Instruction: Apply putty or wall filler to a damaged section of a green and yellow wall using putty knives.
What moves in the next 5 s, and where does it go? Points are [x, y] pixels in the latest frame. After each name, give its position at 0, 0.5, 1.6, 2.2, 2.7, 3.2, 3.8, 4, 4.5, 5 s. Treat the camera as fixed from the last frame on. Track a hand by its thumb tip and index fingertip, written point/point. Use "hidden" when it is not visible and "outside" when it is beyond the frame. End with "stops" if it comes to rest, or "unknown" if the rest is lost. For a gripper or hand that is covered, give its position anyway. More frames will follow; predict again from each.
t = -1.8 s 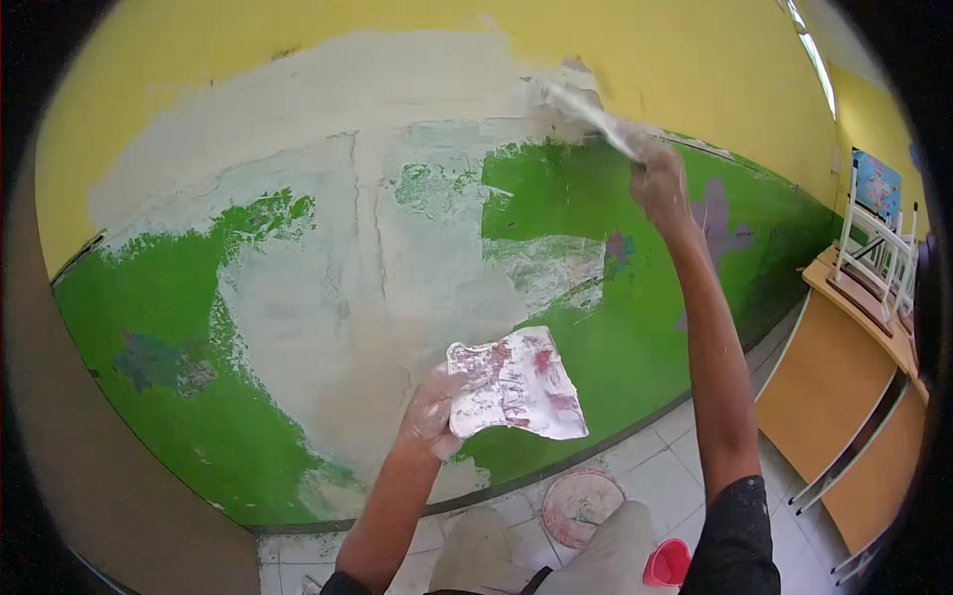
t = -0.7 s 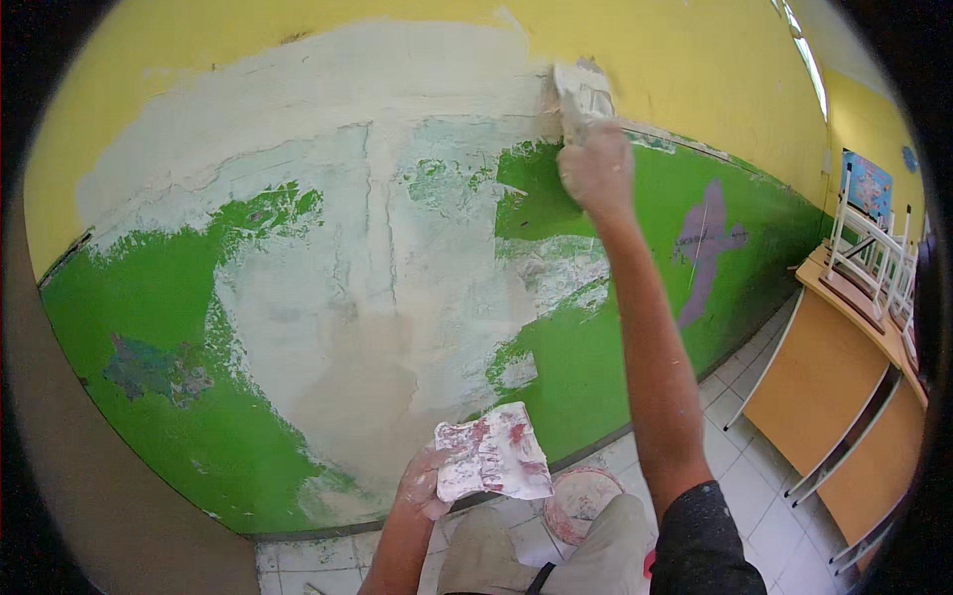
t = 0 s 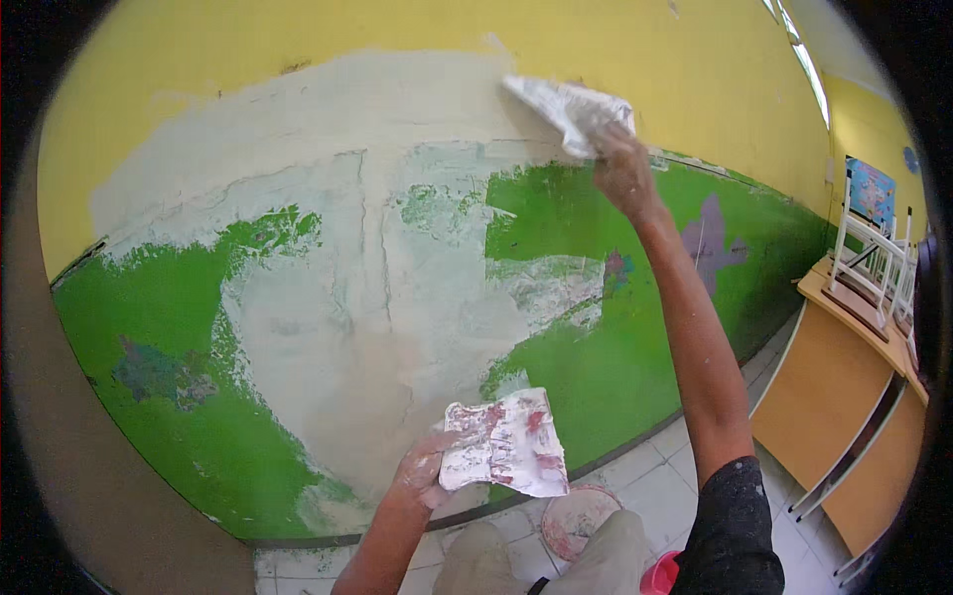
narrower putty-covered red scraper: [505, 445] [518, 410] [465, 450] [500, 405] [370, 333] [394, 356] [493, 238] [500, 243] [383, 287] [392, 313]
wide triangular putty-covered scraper: [576, 113] [613, 201] [575, 120] [656, 182] [462, 112] [581, 93] [650, 203] [666, 155] [448, 155] [555, 134]
left hand: [455, 433]/[479, 419] [471, 399]/[494, 379] [420, 437]/[443, 427] [449, 388]/[479, 381] [297, 330]/[334, 321] [336, 349]/[368, 342] [437, 227]/[473, 232] [440, 231]/[479, 238] [329, 280]/[369, 279] [328, 308]/[365, 305]
right hand: [606, 148]/[581, 114] [625, 238]/[610, 202] [598, 162]/[566, 120] [652, 195]/[651, 189] [457, 165]/[469, 160] [605, 131]/[575, 92] [645, 211]/[639, 198] [659, 158]/[662, 157] [458, 203]/[453, 170] [569, 164]/[541, 135]

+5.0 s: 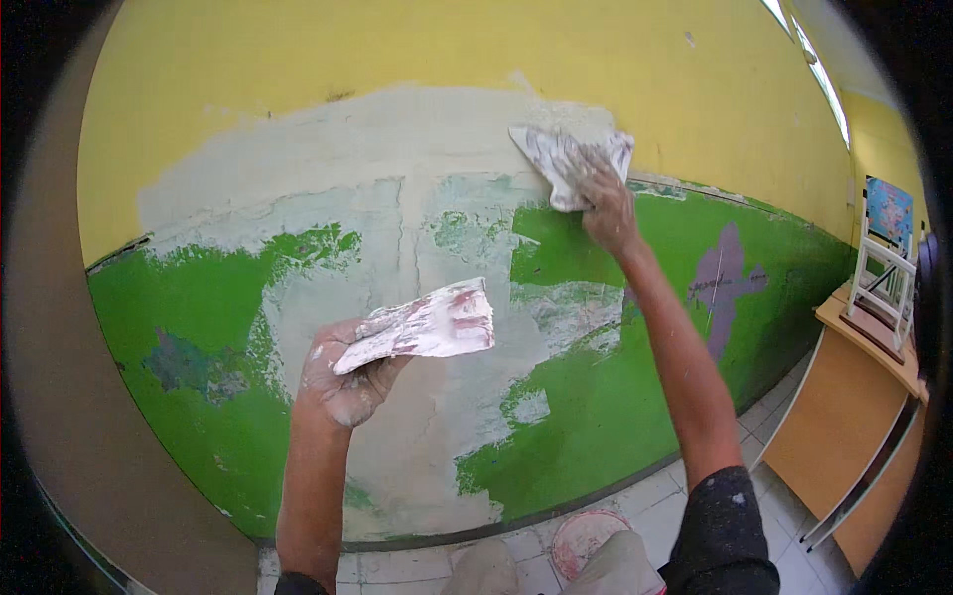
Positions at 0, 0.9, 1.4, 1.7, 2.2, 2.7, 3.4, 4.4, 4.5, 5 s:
narrower putty-covered red scraper: [421, 326] [377, 353] [374, 390] [403, 386] [428, 395] [377, 408] [426, 416] [372, 465] [369, 474] [394, 469]
wide triangular putty-covered scraper: [573, 162] [485, 119] [615, 103] [607, 203] [702, 195] [387, 138] [573, 253] [495, 98] [581, 86] [578, 225]
left hand: [363, 319]/[397, 318] [323, 352]/[351, 345] [329, 385]/[355, 377] [356, 379]/[384, 374] [374, 384]/[406, 379] [333, 400]/[357, 397] [374, 404]/[402, 400] [330, 461]/[355, 453] [324, 470]/[349, 465] [348, 463]/[370, 459]
right hand: [587, 191]/[561, 163] [464, 176]/[487, 161] [637, 145]/[615, 105] [624, 243]/[603, 209] [699, 183]/[699, 182] [403, 202]/[402, 171] [593, 277]/[573, 258] [505, 154]/[489, 114] [593, 119]/[588, 87] [609, 250]/[583, 226]

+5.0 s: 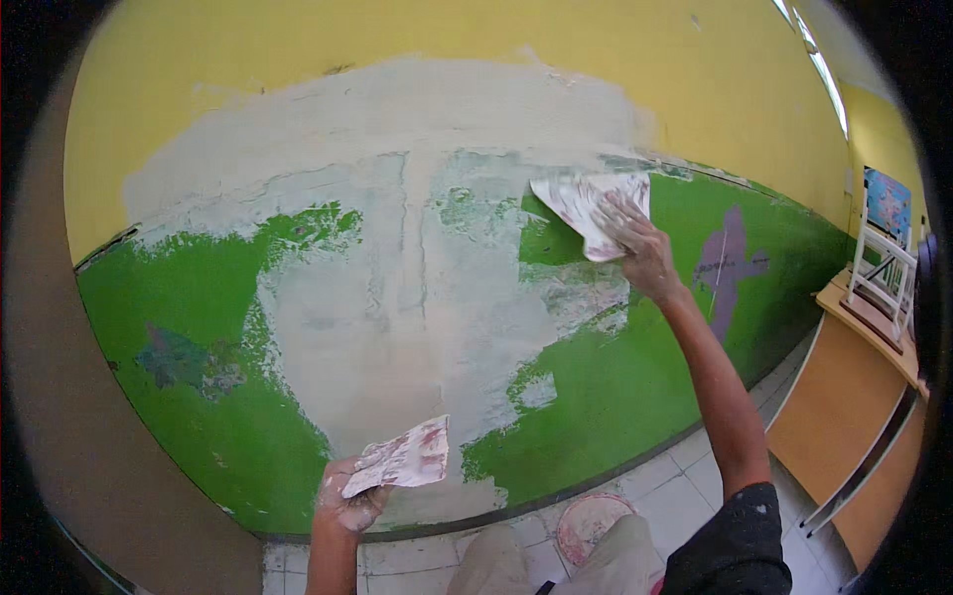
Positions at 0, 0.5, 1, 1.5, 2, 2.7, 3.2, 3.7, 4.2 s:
narrower putty-covered red scraper: [402, 460] [403, 460] [382, 477] [413, 470] [407, 467] [412, 475] [401, 479] [416, 479] [446, 468]
wide triangular putty-covered scraper: [596, 208] [627, 125] [331, 87] [485, 173] [535, 93] [546, 57] [364, 112] [540, 32] [601, 199]
left hand: [355, 454]/[378, 449] [361, 455]/[384, 449] [335, 472]/[357, 465] [366, 468]/[389, 462] [361, 464]/[384, 458] [367, 472]/[390, 465] [361, 478]/[384, 470] [380, 477]/[402, 472] [403, 471]/[427, 463]
right hand: [627, 234]/[601, 209] [615, 122]/[621, 109] [364, 133]/[353, 116] [527, 197]/[488, 175] [522, 99]/[544, 78] [529, 95]/[544, 71] [342, 134]/[347, 139] [541, 51]/[533, 29] [635, 225]/[612, 199]

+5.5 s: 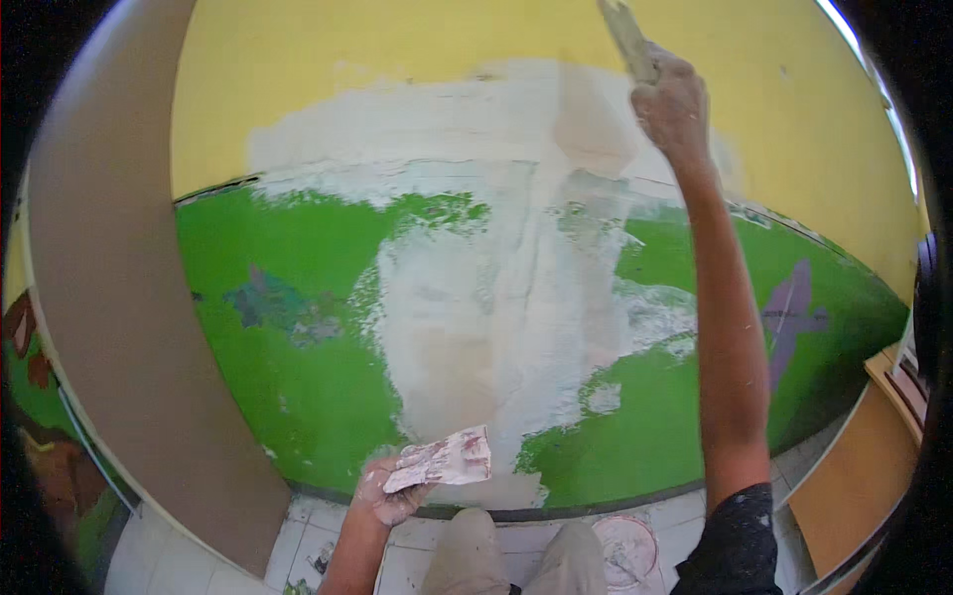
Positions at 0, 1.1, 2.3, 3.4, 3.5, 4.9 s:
narrower putty-covered red scraper: [442, 460] [382, 464] [400, 482] [278, 443] [281, 445] [307, 485]
wide triangular putty-covered scraper: [630, 42] [502, 78] [334, 148] [261, 205] [266, 193] [245, 215]
left hand: [404, 452]/[429, 447] [341, 464]/[361, 457] [360, 490]/[377, 479] [247, 451]/[264, 439] [248, 454]/[265, 442] [277, 495]/[293, 481]
right hand: [626, 82]/[621, 50] [483, 129]/[491, 118] [275, 180]/[308, 158] [241, 258]/[249, 248] [247, 244]/[254, 232] [247, 255]/[247, 232]

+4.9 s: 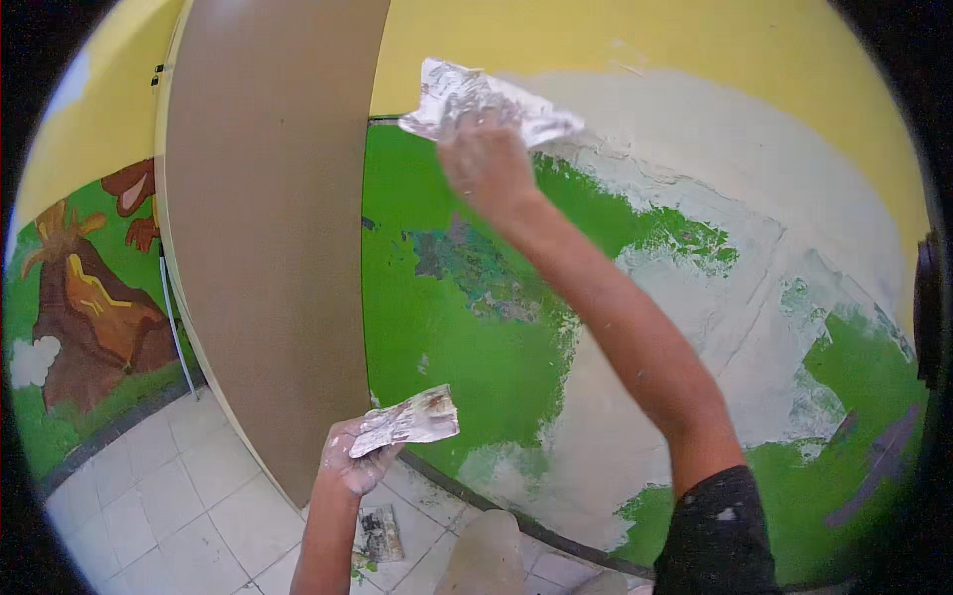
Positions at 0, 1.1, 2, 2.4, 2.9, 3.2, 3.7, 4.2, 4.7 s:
narrower putty-covered red scraper: [407, 422] [403, 420] [486, 390] [551, 406] [537, 402] [527, 412] [527, 431] [513, 439] [495, 436]
wide triangular putty-covered scraper: [479, 106] [538, 115] outside hidden [749, 196] [808, 165] [754, 354] [864, 341] [690, 275]
left hand: [365, 417]/[393, 411] [364, 417]/[386, 411] [424, 387]/[456, 378] [491, 387]/[529, 383] [484, 387]/[514, 384] [476, 400]/[505, 394] [485, 417]/[509, 413] [464, 423]/[491, 422] [444, 424]/[475, 421]
right hand: [465, 147]/[472, 124] [499, 117]/[514, 111] [688, 2]/outside unknown

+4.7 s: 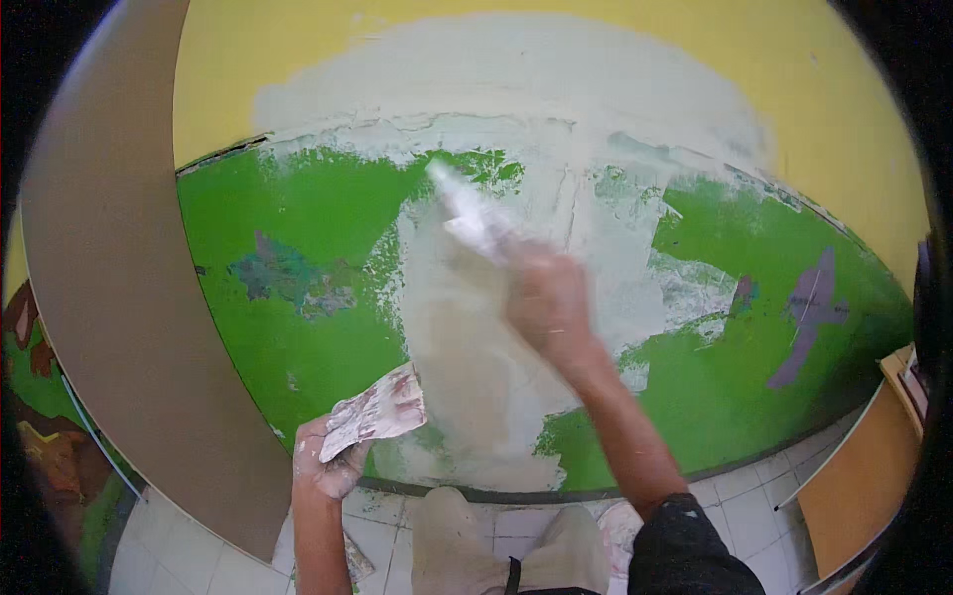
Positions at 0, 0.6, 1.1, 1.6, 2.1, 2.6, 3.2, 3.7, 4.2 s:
narrower putty-covered red scraper: [377, 411] [406, 405] [407, 411] [413, 411] [413, 413] [414, 415] [438, 436] [520, 462] [533, 467]
wide triangular putty-covered scraper: [474, 213] [549, 261] [556, 228] [622, 130] [630, 217] [532, 334] [562, 335] [628, 416] [584, 464]
left hand: [331, 414]/[355, 403] [361, 402]/[383, 397] [360, 407]/[382, 401] [368, 406]/[389, 402] [366, 408]/[387, 401] [370, 413]/[392, 407] [393, 429]/[418, 421] [497, 465]/[504, 448] [515, 478]/[509, 459]
right hand: [526, 271]/[493, 224] [564, 289]/[554, 279] [581, 256]/[554, 231] [634, 201]/[629, 165] [658, 272]/[645, 225] [530, 370]/[531, 333] [558, 369]/[545, 336] [655, 436]/[655, 431] [594, 486]/[587, 473]

